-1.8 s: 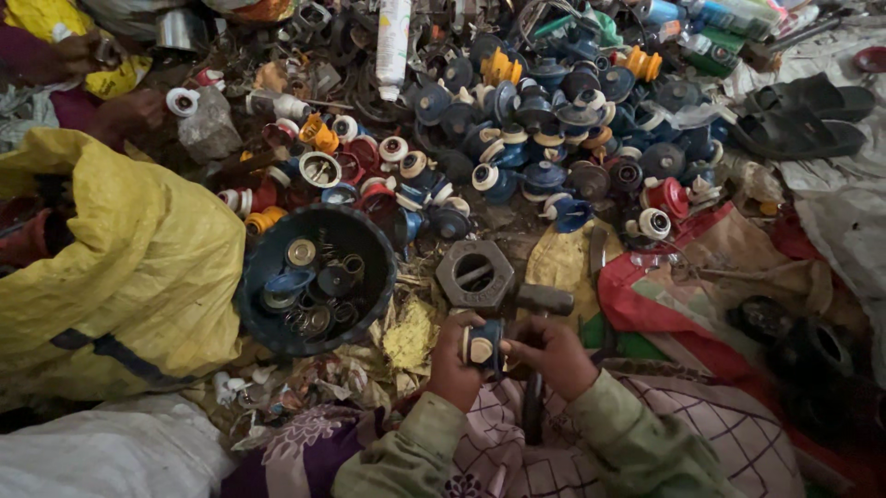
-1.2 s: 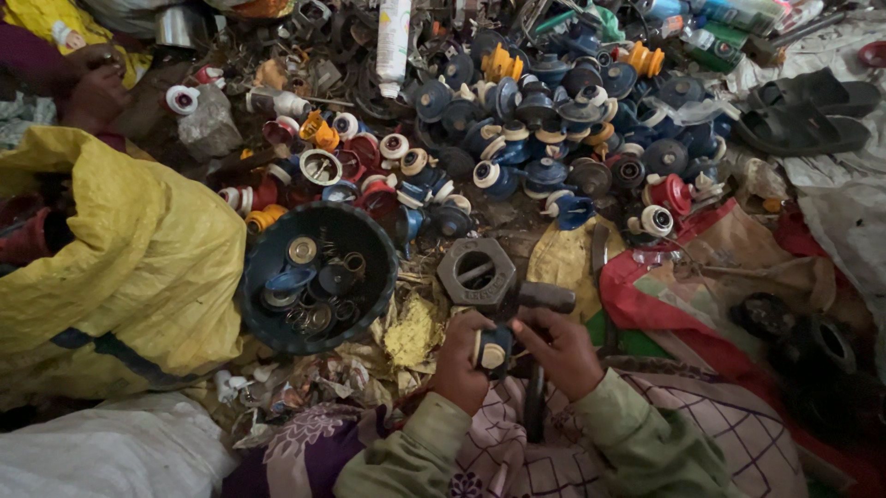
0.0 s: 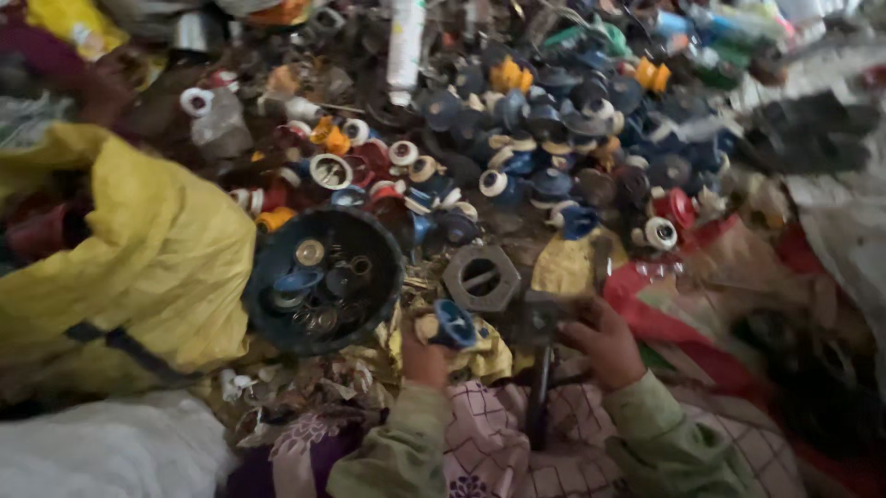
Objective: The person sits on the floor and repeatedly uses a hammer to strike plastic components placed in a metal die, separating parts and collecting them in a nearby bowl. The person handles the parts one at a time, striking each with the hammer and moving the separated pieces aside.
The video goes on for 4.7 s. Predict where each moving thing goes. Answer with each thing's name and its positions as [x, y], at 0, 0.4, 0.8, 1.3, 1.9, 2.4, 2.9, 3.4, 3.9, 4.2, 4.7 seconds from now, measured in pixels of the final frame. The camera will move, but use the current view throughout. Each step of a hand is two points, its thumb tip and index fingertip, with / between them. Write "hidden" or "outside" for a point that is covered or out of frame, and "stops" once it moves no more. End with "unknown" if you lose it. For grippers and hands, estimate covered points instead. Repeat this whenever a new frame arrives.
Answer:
blue plastic stopper cap: [451, 325] [485, 329] [486, 326] [489, 324] [492, 320] [495, 344] [593, 305] [601, 298] [599, 297] [601, 299] [586, 300]
flat blue-grey plastic piece: [296, 279] [296, 279] [296, 279] [182, 150] hidden hidden hidden hidden hidden hidden hidden
small dark metal disc: [540, 321] [486, 238] hidden hidden hidden hidden hidden hidden hidden hidden hidden
left hand: [452, 343]/[435, 312] [440, 349]/[429, 324] [420, 354]/[416, 333] [418, 351]/[418, 335] [461, 337]/[477, 325] [442, 316]/[483, 311] [474, 318]/[464, 307] [500, 338]/[499, 334] [481, 288]/[465, 291] [132, 167]/[100, 180] [435, 391]/[430, 389]
right hand: [568, 327]/[567, 303] [476, 257]/[483, 240] [322, 275]/[322, 258] [229, 146]/[247, 149] [574, 333]/[566, 312] [552, 339]/[549, 321] [617, 295]/[590, 286] [625, 292]/[603, 289] [626, 287]/[603, 285] [621, 284]/[598, 284] [610, 287]/[591, 283]

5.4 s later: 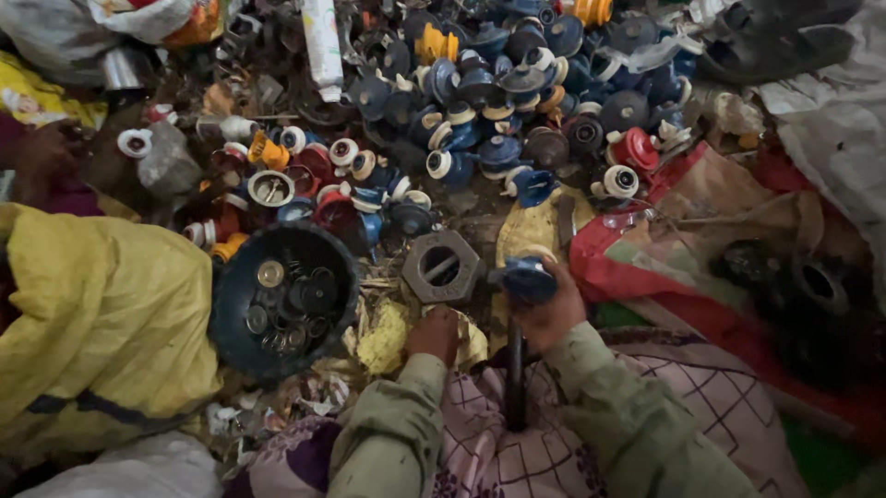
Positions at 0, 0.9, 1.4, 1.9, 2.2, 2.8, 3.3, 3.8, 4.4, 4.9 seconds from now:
blue plastic stopper cap: [527, 279] [510, 275] [504, 285] [505, 285] [507, 290] [505, 289] [492, 291] [455, 294] [437, 294] [431, 297]
red-handled pliers: hidden hidden hidden hidden [387, 333] [387, 325] [454, 354] [426, 356] [411, 343] [413, 352]
left hand: [458, 333]/[455, 322] [225, 246]/[242, 252] [418, 368]/[404, 369] [408, 381]/[385, 385] [379, 352]/[380, 353] [394, 346]/[397, 326] [453, 384]/[466, 362] [440, 392]/[407, 339] [424, 365]/[418, 357] [421, 354]/[434, 371]
right hand: [548, 265]/[526, 264] [523, 254]/[506, 254] [522, 265]/[508, 263] [511, 290]/[509, 270] [530, 271]/[511, 272] [525, 267]/[518, 270] [510, 271]/[510, 267] [524, 262]/[526, 261] [504, 277]/[506, 273] [501, 281]/[504, 281]

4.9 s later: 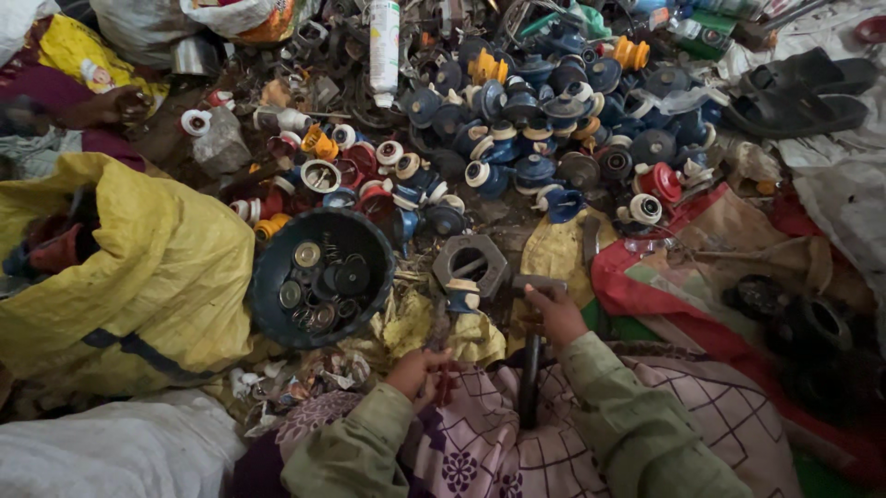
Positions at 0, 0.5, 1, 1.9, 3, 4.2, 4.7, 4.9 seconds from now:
blue plastic stopper cap: [462, 296] [462, 297] [494, 292] [509, 293] [447, 285] [444, 291] [419, 247] [419, 247]
hammer: [536, 308] [536, 308] [536, 308] [536, 308] [540, 306] [483, 267] [485, 291] [511, 264]
red-handled pliers: [439, 346] [437, 344] [459, 348] [474, 349] [437, 333] [433, 333] [431, 342] [435, 332]
left hand: [447, 349]/[457, 368] [448, 358]/[450, 367] [461, 387]/[465, 374] [479, 390]/[479, 370] [439, 359]/[426, 337] [440, 366]/[435, 351] [441, 370]/[425, 353] [439, 362]/[429, 344]
right hand: [530, 289]/[530, 291] [526, 291]/[527, 292] [522, 291]/[515, 293] [535, 282]/[525, 286] [524, 300]/[519, 308] [520, 317]/[525, 324] [501, 307]/[523, 325] [529, 295]/[533, 320]

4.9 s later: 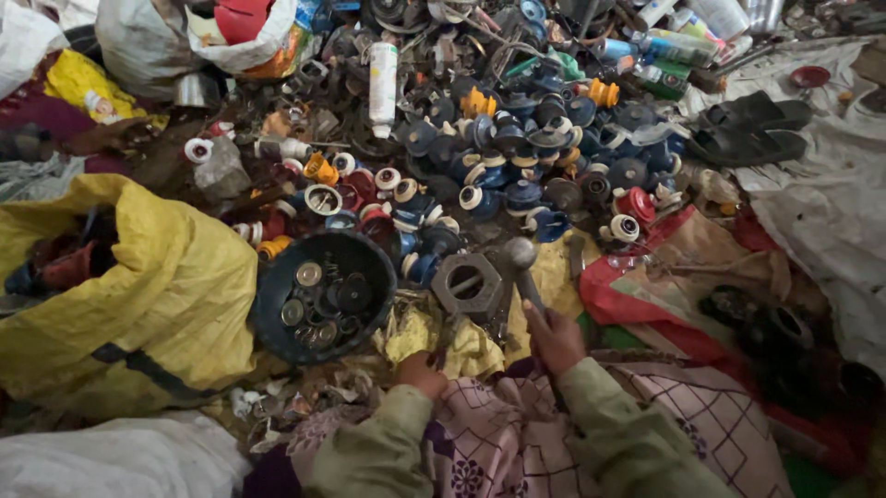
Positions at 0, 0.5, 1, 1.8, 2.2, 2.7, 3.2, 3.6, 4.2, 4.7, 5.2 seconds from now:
blue plastic stopper cap: [421, 268] [421, 268] [421, 268] [429, 272] [448, 294] [465, 341] [447, 351] [445, 352] [459, 307] [460, 309] [459, 315]
hammer: [525, 270] [550, 317] [558, 322] [558, 324] [556, 326] [557, 325] [557, 325] [557, 323] [555, 322] [553, 313] [476, 294]
red-handled pliers: [439, 351] [434, 339] [436, 325] [435, 314] [435, 345] [454, 379] [447, 387] [449, 385] [434, 354] [439, 345] [439, 343]
left hand: [444, 380]/[433, 363] [444, 360]/[438, 360] [428, 321]/[437, 328] [432, 302]/[439, 306] [445, 367]/[442, 360] [466, 393]/[463, 396] [457, 386]/[466, 395] [457, 389]/[470, 402] [443, 374]/[441, 358] [453, 360]/[425, 366] [448, 370]/[418, 364]
right hand: [530, 310]/[534, 335] [532, 325]/[539, 336] [543, 319]/[553, 325] [544, 317]/[556, 325] [541, 320]/[550, 327] [541, 320]/[548, 326] [539, 318]/[548, 325] [540, 317]/[547, 323] [538, 316]/[546, 323] [534, 331]/[534, 341] [493, 346]/[508, 332]

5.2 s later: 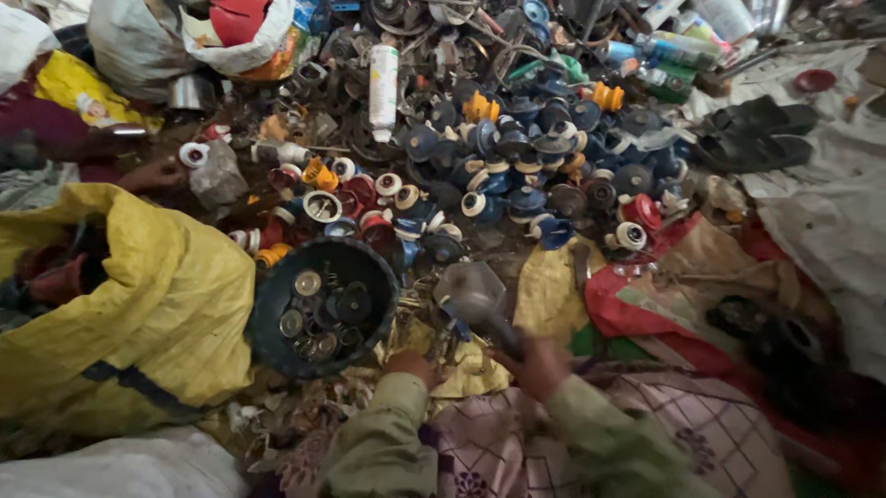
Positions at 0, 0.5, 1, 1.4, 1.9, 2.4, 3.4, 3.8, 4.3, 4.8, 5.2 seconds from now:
blue plastic stopper cap: [460, 324] [455, 325] [466, 341] [460, 322] [466, 327] [465, 332] [499, 338] [475, 301] [474, 299] [453, 320] [436, 333]
hammer: [479, 304] [508, 281] [543, 281] [570, 294] [487, 306] [472, 312] [560, 343] [563, 339] [564, 336] [564, 338] [560, 345]
red-handled pliers: [439, 351] [437, 361] [435, 373] [434, 360] [439, 361] [446, 365] [468, 378] [446, 347] [452, 350] [440, 368] [434, 374]
left hand: [448, 380]/[418, 373] [443, 386]/[420, 371] [436, 401]/[413, 389] [430, 394]/[410, 384] [417, 390]/[407, 378] [418, 391]/[407, 380] [459, 360]/[474, 383] [429, 345]/[466, 363] [436, 340]/[469, 359] [433, 353]/[454, 366] [434, 357]/[449, 369]
right hand: [495, 358]/[511, 343] [521, 335]/[527, 354] [540, 331]/[538, 348] [560, 338]/[547, 355] [505, 337]/[517, 354] [493, 337]/[506, 349] [555, 332]/[558, 340] [554, 329]/[557, 338] [556, 326]/[560, 335] [553, 333]/[555, 338] [534, 374]/[522, 347]

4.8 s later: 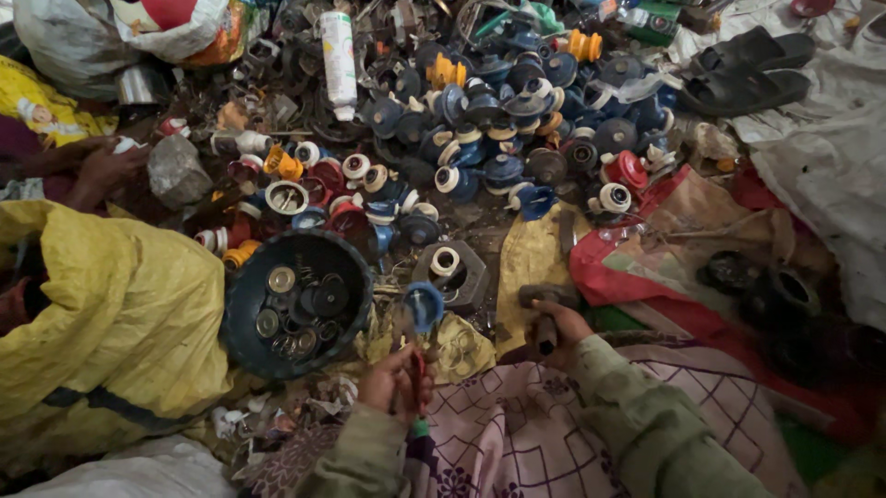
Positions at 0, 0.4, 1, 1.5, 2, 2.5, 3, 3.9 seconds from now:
blue plastic stopper cap: [422, 307] [410, 320] [405, 318] [403, 315] [399, 314] [402, 315] [401, 309] [395, 318]
hammer: [547, 308] [544, 316] [537, 324] stops
red-handled pliers: [413, 360] [411, 363] [414, 356] [415, 352] [417, 345] [425, 347] stops
left hand: [404, 345]/[428, 355] [409, 345]/[426, 357] [412, 337]/[431, 347] [415, 334]/[432, 343] [420, 330]/[435, 341] [426, 329]/[436, 340] [430, 327]/[440, 337] [438, 328]/[437, 342]
right hand: [532, 307]/[535, 312] [517, 350]/[503, 324] [465, 381]/[463, 371] [481, 338]/[484, 333] [472, 336]/[481, 328] [485, 326]/[489, 312] [409, 257]/[396, 225] [443, 312]/[443, 294]

